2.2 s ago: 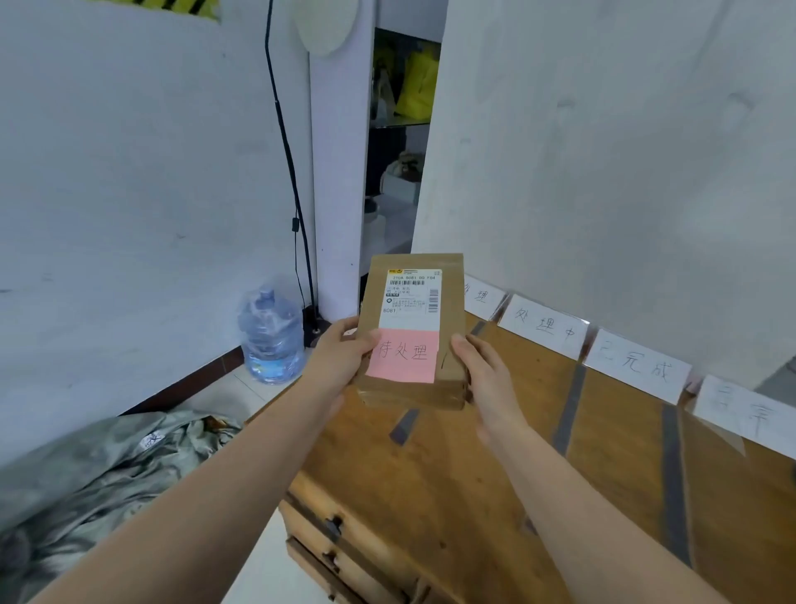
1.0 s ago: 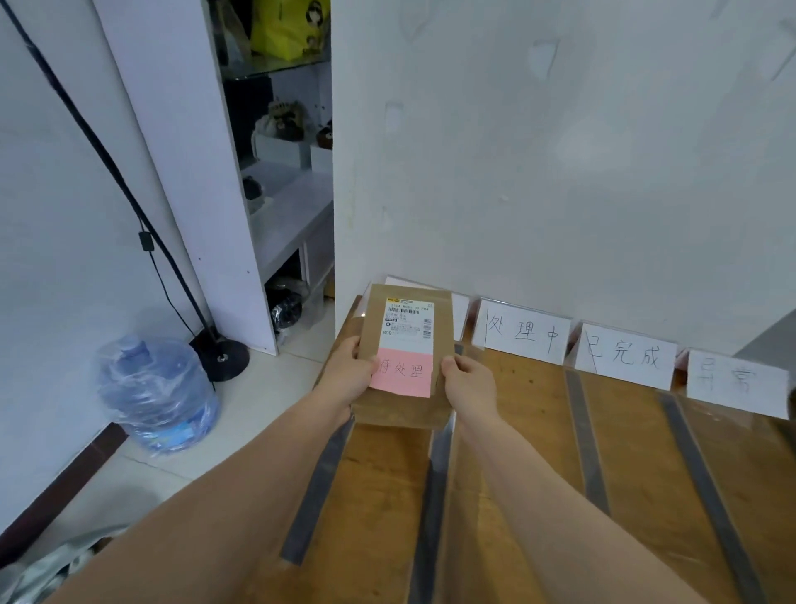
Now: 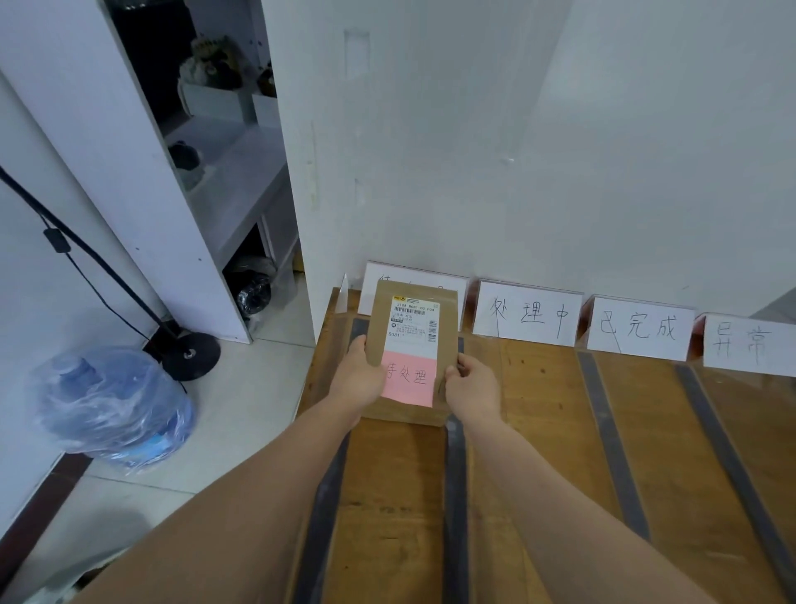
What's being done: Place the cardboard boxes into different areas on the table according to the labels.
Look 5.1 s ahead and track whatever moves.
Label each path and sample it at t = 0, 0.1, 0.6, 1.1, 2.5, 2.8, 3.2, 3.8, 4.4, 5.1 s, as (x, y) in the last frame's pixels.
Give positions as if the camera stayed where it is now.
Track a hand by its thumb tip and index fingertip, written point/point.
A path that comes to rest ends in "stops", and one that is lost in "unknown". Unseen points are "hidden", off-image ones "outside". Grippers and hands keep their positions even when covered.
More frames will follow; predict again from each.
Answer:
clear acrylic divider: (465, 511) (465, 511) (465, 511) (465, 511) (517, 485) (514, 489) (503, 481) (506, 499) (498, 511) (519, 541)
left hand: (382, 364)/(372, 336) (383, 364)/(371, 335) (414, 361)/(414, 326) (462, 403)/(465, 377) (420, 402)/(414, 368) (418, 401)/(415, 367) (417, 391)/(416, 368) (403, 380)/(366, 359) (406, 384)/(373, 363) (406, 384)/(370, 368)
right hand: (455, 364)/(452, 352) (454, 366)/(451, 356) (469, 369)/(475, 342) (542, 431)/(552, 392) (508, 512)/(562, 497) (504, 519)/(561, 506) (510, 482)/(534, 485) (504, 465)/(510, 450) (492, 469)/(501, 452) (448, 416)/(452, 376)

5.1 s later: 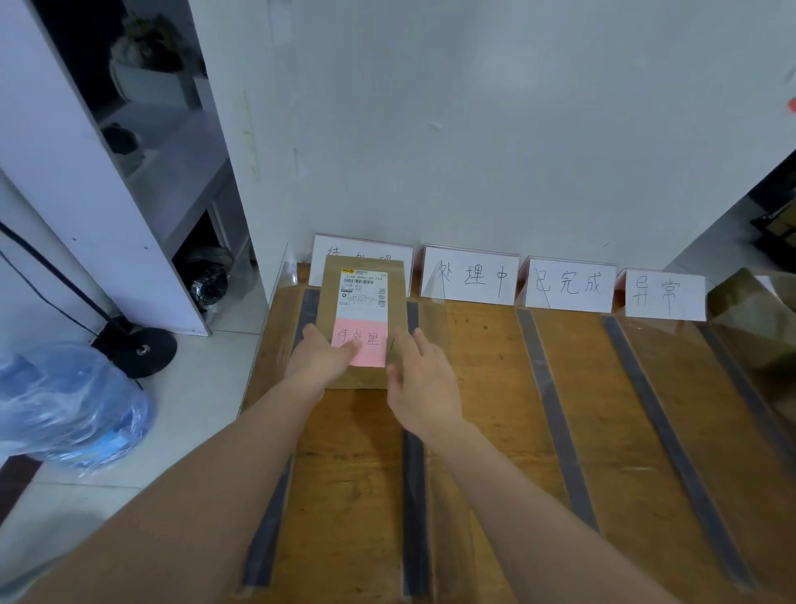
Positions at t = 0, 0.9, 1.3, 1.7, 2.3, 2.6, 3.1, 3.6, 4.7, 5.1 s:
left hand: (354, 340)/(320, 330) (360, 340)/(335, 304) (418, 359)/(402, 304) (549, 408)/(552, 329) outside outside outside outside outside outside
right hand: (391, 362)/(394, 327) (401, 348)/(409, 313) (476, 369)/(485, 323) (643, 449)/(656, 401) outside outside outside outside outside outside

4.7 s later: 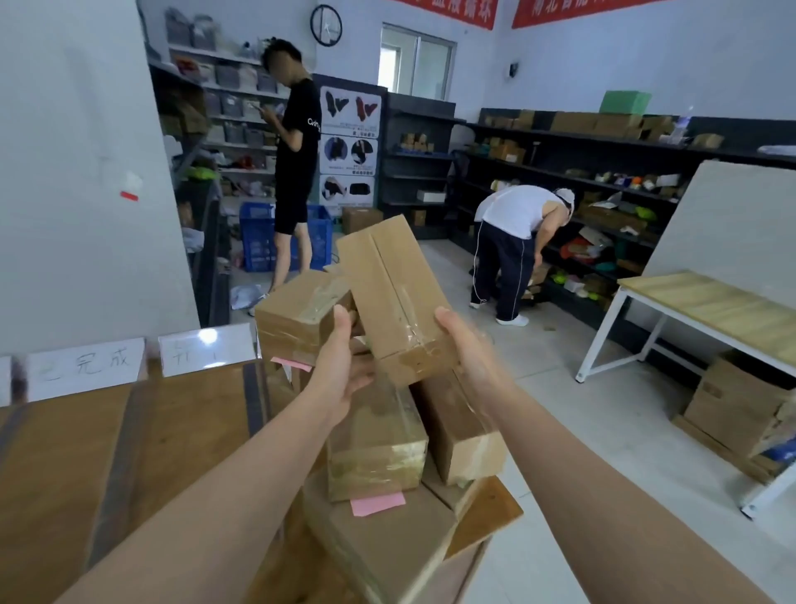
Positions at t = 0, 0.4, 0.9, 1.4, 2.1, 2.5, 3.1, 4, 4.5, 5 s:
cardboard box with green note: (397, 299) (396, 336) (367, 328) (303, 335) outside outside (32, 421) (66, 407) (58, 402) (54, 406)
left hand: (341, 308)/(365, 316) (372, 351)/(354, 343) (349, 377)/(318, 347) (275, 394)/(242, 355) outside outside outside (14, 424)/(4, 417) (13, 420)/(10, 403) outside
right hand: (435, 311)/(435, 328) (460, 344)/(447, 327) (401, 351)/(408, 343) (346, 370)/(368, 343) (6, 462)/(24, 440) outside (43, 412)/(71, 400) (82, 404)/(98, 399) (68, 400)/(91, 386) (73, 411)/(94, 377)

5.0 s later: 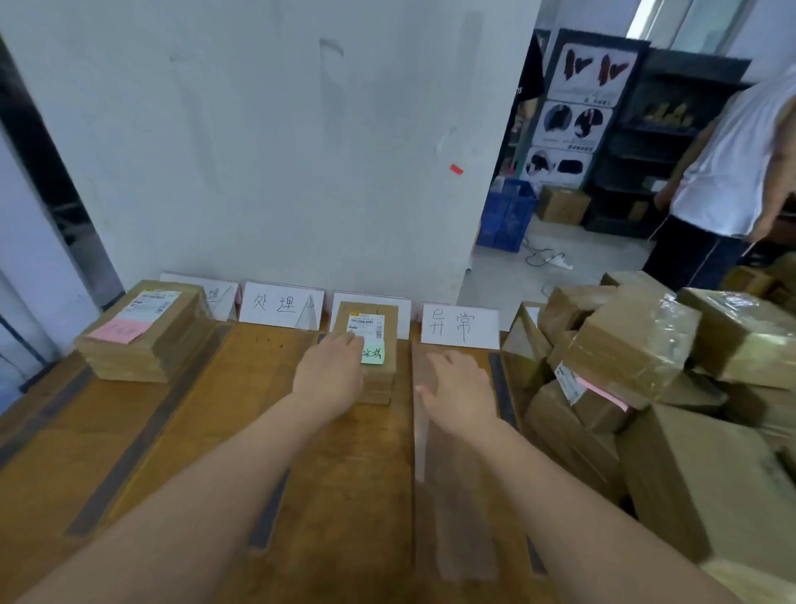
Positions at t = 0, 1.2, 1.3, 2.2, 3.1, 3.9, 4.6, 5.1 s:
clear acrylic divider: (450, 455) (450, 455) (450, 455) (451, 446) (418, 438) stops
left hand: (362, 362)/(360, 343) (376, 411)/(374, 372) (376, 408)/(374, 367) (360, 405)/(360, 360) (371, 388)/(359, 354) (404, 371)/(345, 338) (401, 357)/(346, 337) (404, 369)/(347, 340)
right hand: (418, 379)/(428, 349) (446, 470)/(471, 463) (442, 479)/(470, 481) (440, 494)/(490, 471) (424, 436)/(425, 424) (419, 419)/(421, 388) (417, 423)/(415, 400) (414, 421)/(420, 389)

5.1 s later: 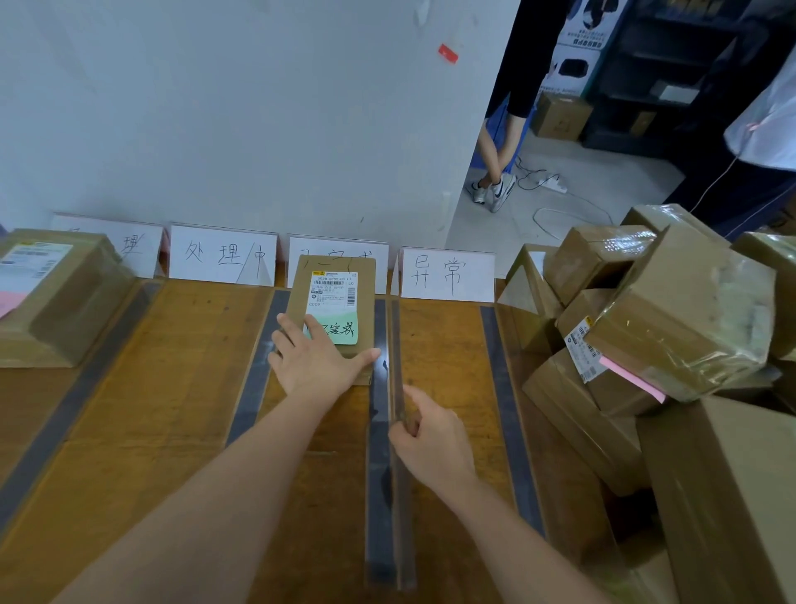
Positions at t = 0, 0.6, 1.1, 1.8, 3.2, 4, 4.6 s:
cardboard box with pink note and scribbled label: (725, 501) (725, 501) (725, 501) (725, 501) (695, 470) (690, 484) (692, 496)
left hand: (378, 346)/(304, 308) (361, 352)/(302, 308) (337, 344)/(290, 303) (343, 409)/(321, 320) outside/(724, 531) outside outside/(750, 559)
right hand: (392, 417)/(400, 373) (390, 392)/(409, 375) (393, 362)/(408, 331) (410, 426)/(427, 363) outside outside outside

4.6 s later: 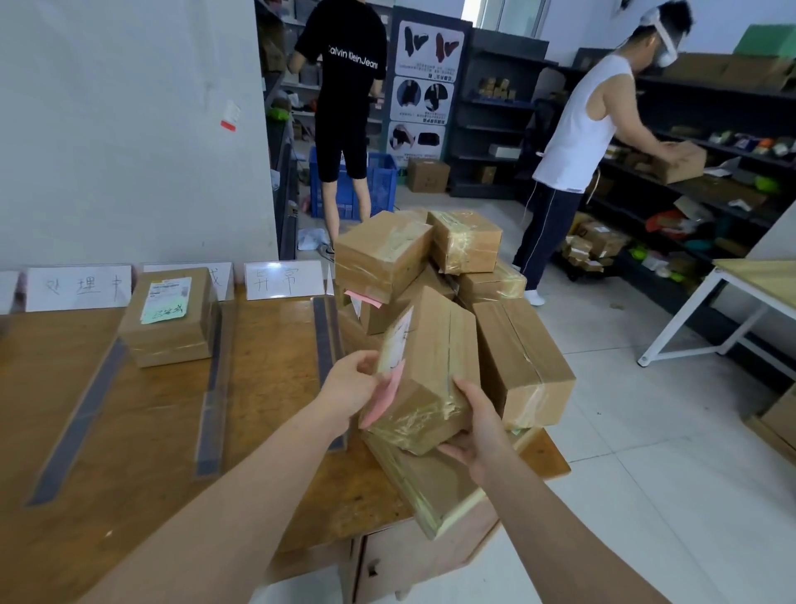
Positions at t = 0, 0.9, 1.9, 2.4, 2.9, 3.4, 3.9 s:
cardboard box with pink note and scribbled label: (422, 370) (331, 327) outside outside outside outside outside
left hand: (389, 375)/(384, 355) (291, 364)/(278, 345) outside outside outside outside outside
right hand: (451, 379)/(448, 389) (363, 357)/(386, 326) outside outside outside outside outside

